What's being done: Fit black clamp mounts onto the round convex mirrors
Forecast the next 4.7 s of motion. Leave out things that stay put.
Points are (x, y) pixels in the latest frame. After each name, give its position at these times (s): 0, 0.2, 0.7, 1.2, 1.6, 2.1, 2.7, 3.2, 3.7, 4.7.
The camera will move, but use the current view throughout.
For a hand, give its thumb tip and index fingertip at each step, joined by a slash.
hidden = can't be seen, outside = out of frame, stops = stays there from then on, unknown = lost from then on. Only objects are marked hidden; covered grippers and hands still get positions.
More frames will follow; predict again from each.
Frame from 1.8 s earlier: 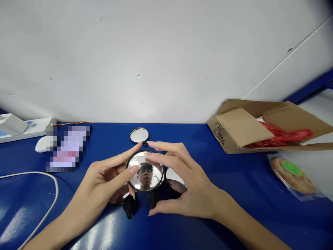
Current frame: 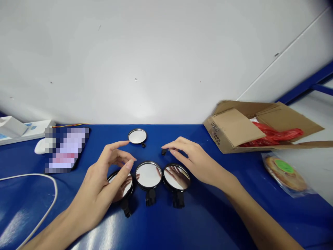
round convex mirror: (137, 136) (137, 136) (137, 135) (127, 145) (123, 150) (113, 149) (124, 176) (127, 179) (130, 180) (130, 188)
black clamp mount: (164, 151) (169, 153) (169, 152) (171, 152) (171, 152) (173, 146) (162, 167) (158, 170) (158, 171) (157, 178)
left hand: (133, 160)/(129, 144) (133, 161)/(134, 149) (127, 154)/(136, 143) (123, 153)/(133, 143) (127, 155)/(130, 143) (122, 153)/(121, 142) (139, 183)/(144, 168) (136, 185)/(145, 174) (134, 187)/(146, 178) (136, 192)/(150, 184)
right hand: (172, 148)/(162, 150) (168, 152)/(159, 152) (168, 154)/(167, 155) (170, 153)/(173, 154) (170, 153)/(173, 154) (172, 147)/(167, 147) (155, 182)/(166, 170) (150, 179)/(160, 177) (150, 180)/(163, 177) (149, 191)/(164, 184)

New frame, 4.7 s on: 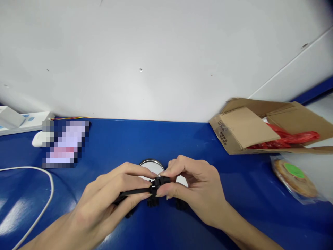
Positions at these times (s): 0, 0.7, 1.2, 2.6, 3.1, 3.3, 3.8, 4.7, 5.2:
round convex mirror: (133, 192) (131, 175) (140, 161) (149, 179) (177, 164) (181, 174) (183, 176) (181, 176) (178, 175)
black clamp mount: (163, 181) (160, 172) (164, 165) (153, 212) (180, 187) (183, 198) stops
left hand: (138, 194)/(154, 187) (154, 181)/(140, 158) (146, 176)/(141, 141) (146, 180)/(133, 136) (135, 168)/(130, 137) (139, 167)/(134, 141) (138, 164)/(131, 140) (144, 187)/(139, 145) (121, 214)/(137, 155)
right hand: (152, 195)/(169, 187) (155, 178)/(153, 170) (162, 170)/(161, 162) (150, 223)/(142, 162) (173, 199)/(166, 141) (180, 214)/(166, 160) (180, 212)/(170, 170) (188, 233)/(163, 158) (188, 208)/(165, 176)

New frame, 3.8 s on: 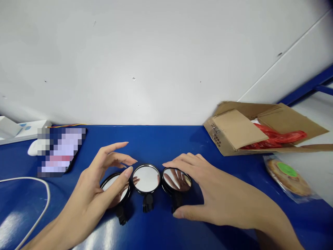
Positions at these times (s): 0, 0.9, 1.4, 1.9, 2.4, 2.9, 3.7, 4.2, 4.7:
round convex mirror: (177, 179) (175, 179) (173, 178) (175, 173) stops
black clamp mount: (177, 202) (178, 203) (178, 203) (178, 194) stops
black clamp mount: (121, 215) (121, 215) (122, 215) (122, 212) (129, 206) stops
left hand: (132, 168)/(126, 145) (139, 192)/(133, 150) (117, 221)/(133, 160) (119, 206)/(137, 160) (127, 204)/(140, 163) (124, 205)/(141, 166) (125, 204)/(141, 165) (126, 205)/(143, 168) (126, 204)/(143, 167)
right hand: (174, 216)/(164, 174) (183, 237)/(158, 162) (183, 212)/(161, 180) (183, 203)/(161, 170) (180, 197)/(160, 173) (162, 226)/(152, 166) (151, 205)/(149, 177) (145, 224)/(147, 178) (142, 213)/(145, 180)

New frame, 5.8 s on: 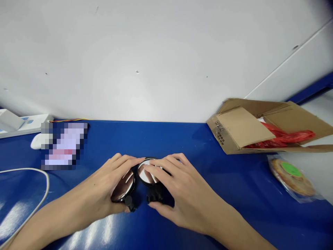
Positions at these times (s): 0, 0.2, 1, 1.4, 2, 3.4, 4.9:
round convex mirror: (123, 185) (123, 186) (123, 186) (123, 186) (123, 184) (118, 184) (119, 213)
left hand: (126, 198)/(145, 161) (126, 198)/(145, 161) (126, 200)/(146, 162) (123, 201)/(145, 160) (124, 199)/(143, 160) (115, 204)/(134, 156) (120, 223)/(128, 227)
right hand: (151, 201)/(144, 173) (150, 203)/(144, 173) (162, 177)/(158, 158) (178, 154)/(173, 153) (179, 159)/(176, 165) (182, 153)/(173, 154) (134, 223)/(141, 238)

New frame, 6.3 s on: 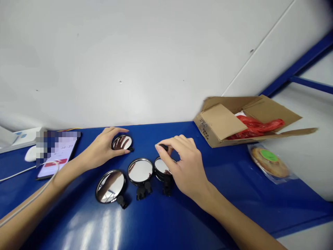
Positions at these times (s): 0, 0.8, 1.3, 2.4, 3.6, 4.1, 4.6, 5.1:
black clamp mount: (164, 147) (167, 143) hidden (140, 151) stops
round convex mirror: (110, 186) (110, 186) (109, 187) (110, 182) (106, 173) (113, 170) (107, 168) (122, 159)
black clamp mount: (122, 201) (122, 201) (118, 201) (124, 190) (160, 142) hidden hidden hidden
left hand: (132, 149)/(129, 133) (128, 147)/(124, 129) (116, 206)/(126, 163) (115, 192)/(117, 164) (115, 175)/(111, 157) (109, 177)/(109, 153) (105, 169)/(108, 150) (113, 168)/(107, 140)
right hand: (159, 145)/(159, 152) (164, 143)/(160, 143) (154, 143)/(155, 149) (109, 197)/(130, 186) (155, 143)/(151, 143) (143, 144)/(142, 145) (115, 161)/(116, 157) (122, 158)/(132, 164)

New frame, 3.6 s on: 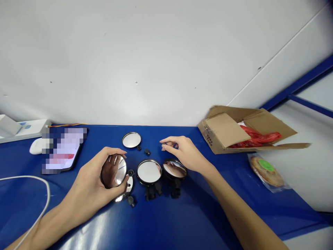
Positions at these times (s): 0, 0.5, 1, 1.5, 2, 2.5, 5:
round convex mirror: (113, 171) (119, 169) (113, 165) (128, 158) (156, 132) (148, 135) (150, 135)
black clamp mount: (169, 144) hidden hidden hidden (153, 152) stops
left hand: (127, 174)/(123, 155) (120, 175)/(122, 151) (117, 167)/(123, 148) (126, 167)/(125, 138) (133, 183)/(131, 153) (112, 200)/(137, 167) unknown
right hand: (164, 145)/(159, 144) (151, 145)/(150, 146) (131, 160)/(131, 156) (137, 157)/(148, 164) (160, 133)/(162, 136) (154, 136)/(157, 144) unknown

